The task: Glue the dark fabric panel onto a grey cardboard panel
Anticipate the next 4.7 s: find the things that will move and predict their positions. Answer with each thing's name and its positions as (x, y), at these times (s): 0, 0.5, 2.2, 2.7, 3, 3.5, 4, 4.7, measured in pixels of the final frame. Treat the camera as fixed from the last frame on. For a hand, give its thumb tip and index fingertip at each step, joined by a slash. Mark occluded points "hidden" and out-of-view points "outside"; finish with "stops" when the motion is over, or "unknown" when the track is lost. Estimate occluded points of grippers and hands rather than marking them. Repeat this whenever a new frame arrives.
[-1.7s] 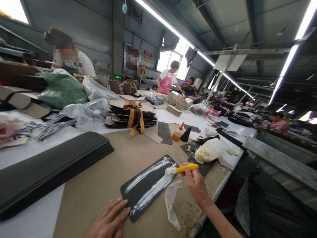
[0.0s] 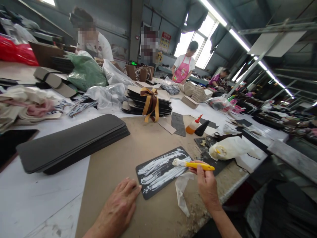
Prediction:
yellow-handled glue brush: (194, 165) (195, 153) (225, 153) (220, 153) (223, 153) hidden hidden hidden
ribbon-tied bundle of grey panels: (149, 103) (149, 103) (149, 103) (149, 103) (149, 103) (149, 103) (151, 101) (152, 97)
left hand: (131, 198)/(142, 189) (139, 200)/(141, 188) unknown
right hand: (197, 165)/(193, 163) (201, 151)/(196, 151) (226, 155)/(222, 150) (224, 157)/(217, 151) (235, 148)/(229, 141) (177, 105)/(175, 108) (165, 93)/(166, 99) (166, 94)/(167, 95)

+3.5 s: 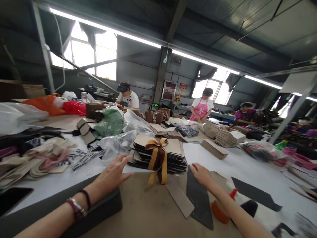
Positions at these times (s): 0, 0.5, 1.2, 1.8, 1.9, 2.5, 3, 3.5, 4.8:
ribbon-tied bundle of grey panels: (158, 155) (160, 153) (160, 150) (160, 152) (161, 153) (155, 155) (155, 161) (156, 170) (153, 179)
left hand: (130, 171)/(132, 157) (151, 148)/(142, 141) (166, 150)/(166, 141) (146, 141)/(142, 134) (143, 144)/(139, 135) (154, 158)/(151, 145) (154, 179)/(155, 152) (165, 185)/(164, 153) (153, 187)/(154, 173)
right hand: (191, 166)/(189, 168) (177, 144)/(178, 151) (176, 149)/(179, 148) (177, 149)/(179, 152) (180, 149)/(179, 153) (181, 156)/(183, 159) (186, 156)/(183, 157) (184, 159)/(182, 162) (192, 201)/(190, 189)

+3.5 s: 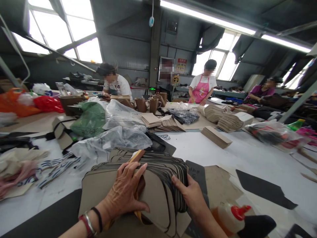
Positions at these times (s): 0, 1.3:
left hand: (147, 211)/(145, 165) (132, 214)/(132, 195)
right hand: (173, 175)/(172, 173) (183, 237)/(183, 211)

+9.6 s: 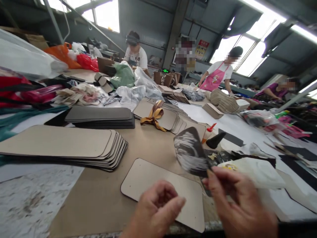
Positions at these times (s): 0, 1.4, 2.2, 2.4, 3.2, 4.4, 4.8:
dark fabric panel: (191, 153) (155, 175) (165, 188) (164, 187) (162, 188) (165, 192) (161, 189)
left hand: (182, 201)/(175, 209) (117, 161)/(111, 163) (132, 177)/(127, 183) (130, 176)/(127, 182) (131, 179)/(125, 183) (125, 179)/(124, 182) (129, 179)/(123, 184)
right hand: (209, 176)/(213, 170) (197, 179)/(193, 186) (202, 195)/(203, 203) (200, 195)/(202, 203) (200, 195)/(202, 204) (197, 196)/(200, 204) (199, 194)/(201, 204)

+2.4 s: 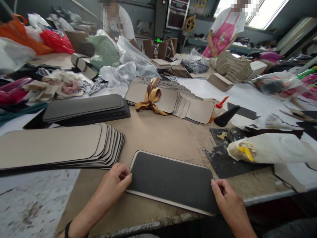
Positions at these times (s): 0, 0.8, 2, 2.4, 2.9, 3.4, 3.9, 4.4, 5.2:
left hand: (131, 174)/(129, 180) (133, 176)/(128, 180) (127, 176)/(126, 179) (131, 176)/(126, 181) (133, 177)/(126, 181) (131, 176)/(127, 181) (125, 174)/(127, 176) (174, 192)/(176, 170) (170, 188)/(176, 171)
right hand: (213, 182)/(215, 188) (213, 181)/(215, 189) (210, 182)/(213, 188) (212, 181)/(214, 189) (212, 182)/(215, 189) (211, 183)/(216, 190) (209, 181)/(215, 190) (208, 181)/(213, 190) (179, 188)/(186, 167)

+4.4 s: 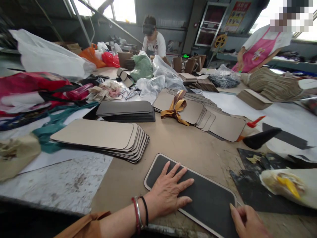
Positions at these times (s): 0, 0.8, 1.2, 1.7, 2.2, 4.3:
dark fabric panel: (191, 194) (191, 194) (191, 194) (191, 194) (191, 194) (172, 182)
grey cardboard panel: (191, 194) (191, 194) (191, 194) (191, 194) (191, 194) (172, 184)
left hand: (191, 202)/(194, 180) (186, 198)/(193, 182) (187, 199)/(193, 181) (190, 201)/(194, 179) (176, 188)/(177, 164) (147, 169)/(143, 171)
right hand: (230, 204)/(235, 216) (196, 201)/(205, 181) (197, 202)/(206, 183) (198, 202)/(208, 182) (197, 201)/(206, 181) (221, 185)/(218, 186)

